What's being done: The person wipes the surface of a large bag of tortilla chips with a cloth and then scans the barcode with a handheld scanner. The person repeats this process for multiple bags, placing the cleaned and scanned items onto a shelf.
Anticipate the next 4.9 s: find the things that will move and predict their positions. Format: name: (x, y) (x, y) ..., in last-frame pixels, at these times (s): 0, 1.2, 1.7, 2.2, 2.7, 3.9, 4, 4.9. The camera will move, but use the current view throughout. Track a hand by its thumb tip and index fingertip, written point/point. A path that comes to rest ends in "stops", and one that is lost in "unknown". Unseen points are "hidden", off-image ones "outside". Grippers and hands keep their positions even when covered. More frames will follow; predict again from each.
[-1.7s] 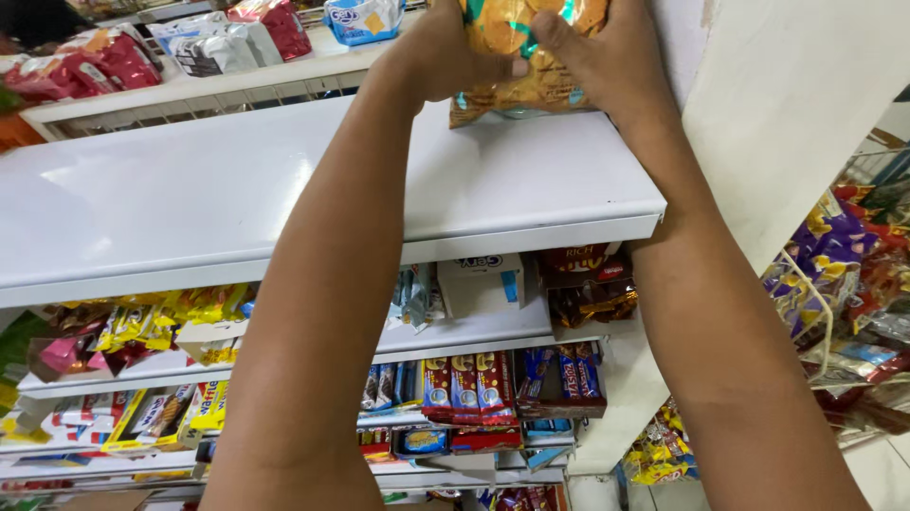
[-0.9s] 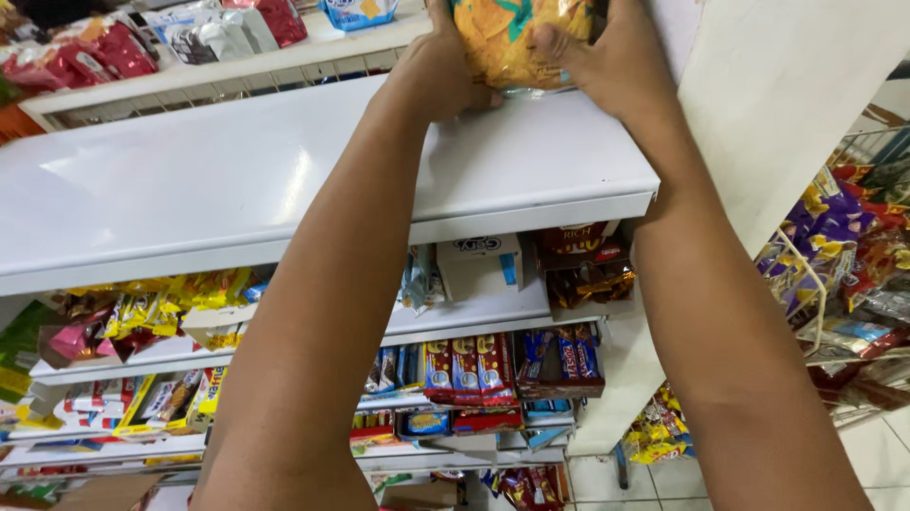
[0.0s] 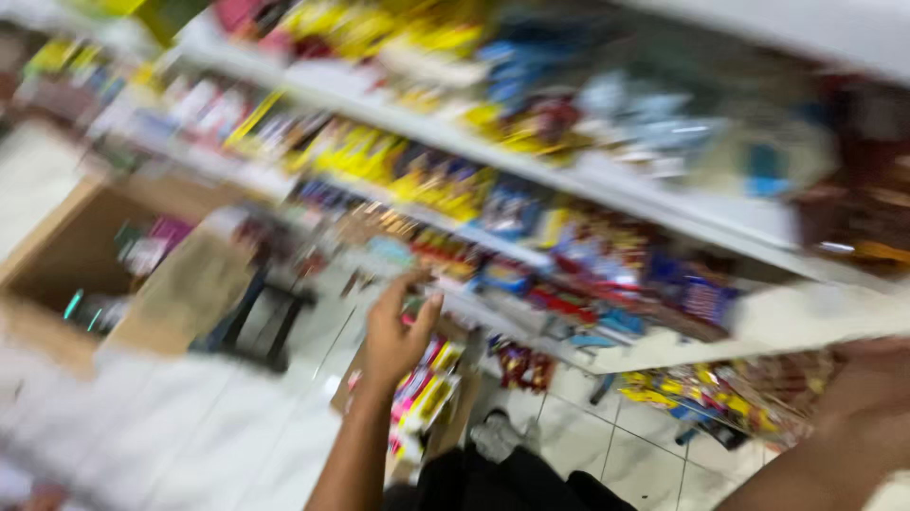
green and yellow tortilla chip bag: hidden (104, 277) (168, 266) (163, 270) (57, 226) (41, 228) (37, 228) outside
dirty beige cloth: (185, 291) (185, 291) (185, 291) (185, 291) (185, 291) (302, 242) (295, 242) (131, 206)
left hand: (440, 298)/(432, 274) (159, 416)/(169, 409) (82, 326)/(93, 323) (113, 300)/(124, 298) (106, 250)/(118, 233) (84, 236)/(95, 230) (83, 237)/(93, 229) (75, 249)/(82, 235)

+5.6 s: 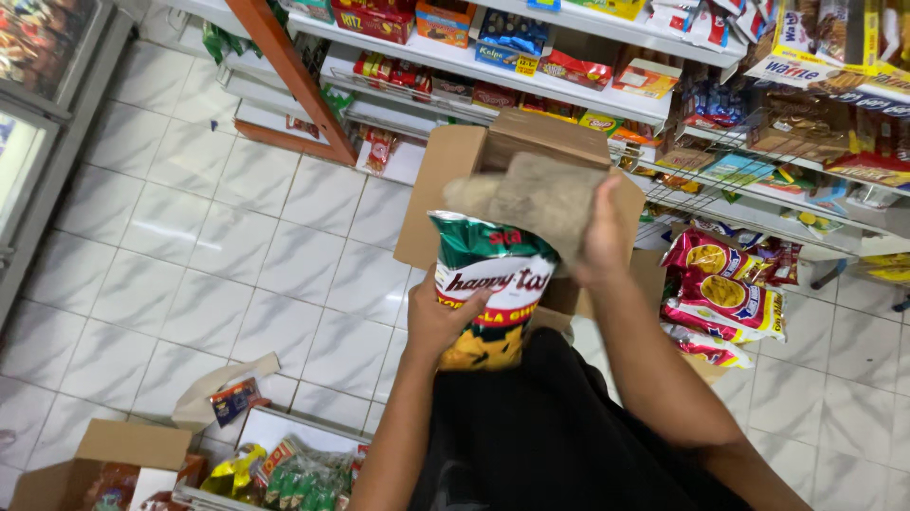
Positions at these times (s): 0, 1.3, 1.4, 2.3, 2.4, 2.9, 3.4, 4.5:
green and yellow tortilla chip bag: (488, 291) (498, 331) (503, 339) (483, 336) (484, 346) (484, 312) (452, 286) (423, 261)
dirty beige cloth: (537, 203) (499, 229) (479, 251) (442, 221) (429, 255) (494, 185) (636, 184) (509, 206)
left hand: (491, 292)/(469, 268) (505, 317)/(492, 284) (506, 321)/(494, 287) (485, 321)/(466, 297) (488, 326)/(471, 301) (493, 321)/(469, 299) (444, 286)/(436, 273) (409, 271)/(408, 255)
right hand: (613, 182)/(565, 178) (535, 226)/(519, 223) (510, 264)/(501, 245) (490, 227)/(482, 230) (471, 251)/(463, 248) (545, 147)/(539, 179) (778, 168)/(689, 146) (523, 244)/(512, 249)

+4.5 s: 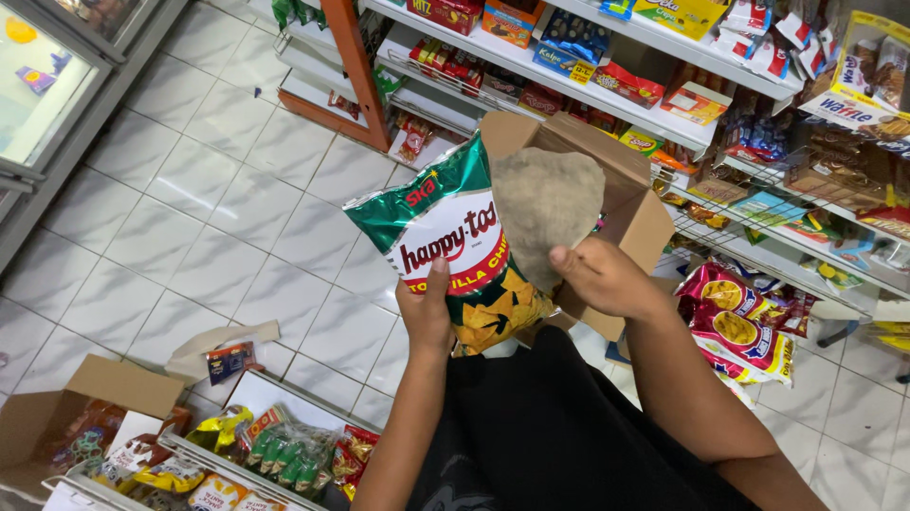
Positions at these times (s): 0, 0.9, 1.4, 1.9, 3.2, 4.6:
green and yellow tortilla chip bag: (452, 253) (493, 281) (480, 266) (491, 259) (486, 249) (391, 229)
dirty beige cloth: (547, 210) (557, 309) (595, 215) (563, 241) (572, 235) (499, 279)
left hand: (439, 260)/(437, 245) (475, 284)/(478, 260) (469, 272)/(466, 258) (497, 291)/(500, 274) (475, 259)/(480, 249) (365, 243)/(380, 230)
right hand: (555, 249)/(541, 255) (538, 286)/(560, 212) (650, 232)/(588, 207) (529, 251)/(534, 216) (536, 234)/(546, 206) (489, 309)/(487, 259)

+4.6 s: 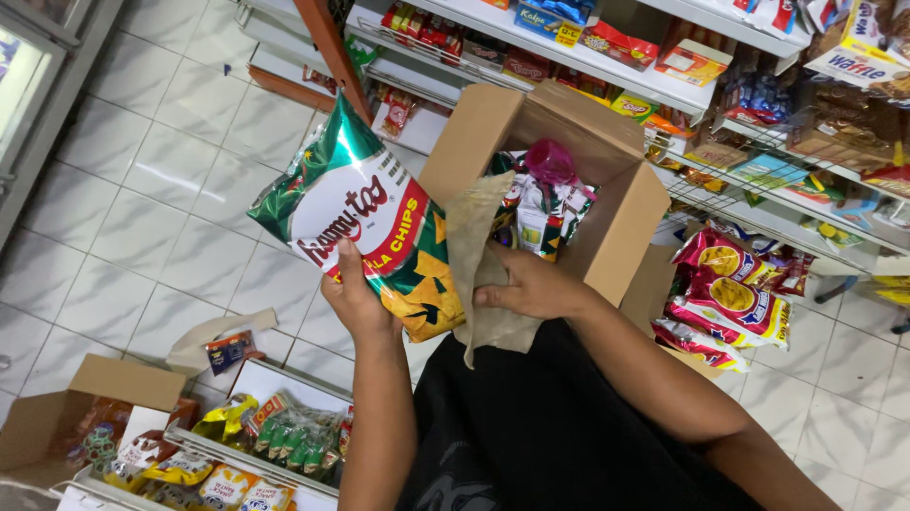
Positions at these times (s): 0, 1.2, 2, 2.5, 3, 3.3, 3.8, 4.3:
green and yellow tortilla chip bag: (367, 224) (388, 241) (468, 269) (442, 233) (497, 197) (548, 191) (587, 204) (580, 185)
dirty beige cloth: (486, 267) (487, 260) (526, 231) (534, 320) (597, 300) (636, 269) (665, 248) (668, 232)
left hand: (339, 243)/(354, 225) (379, 256)/(390, 253) (444, 268)/(455, 266) (413, 231)/(429, 242) (464, 201)/(471, 189) (512, 208)/(512, 186) (543, 226)/(542, 193) (607, 237)/(577, 205)
right hand: (477, 301)/(473, 245) (482, 282)/(464, 253) (516, 237)/(508, 206) (517, 329)/(507, 302) (595, 311)/(585, 291) (629, 275)/(626, 258) (665, 242)/(660, 228) (664, 225)/(664, 206)

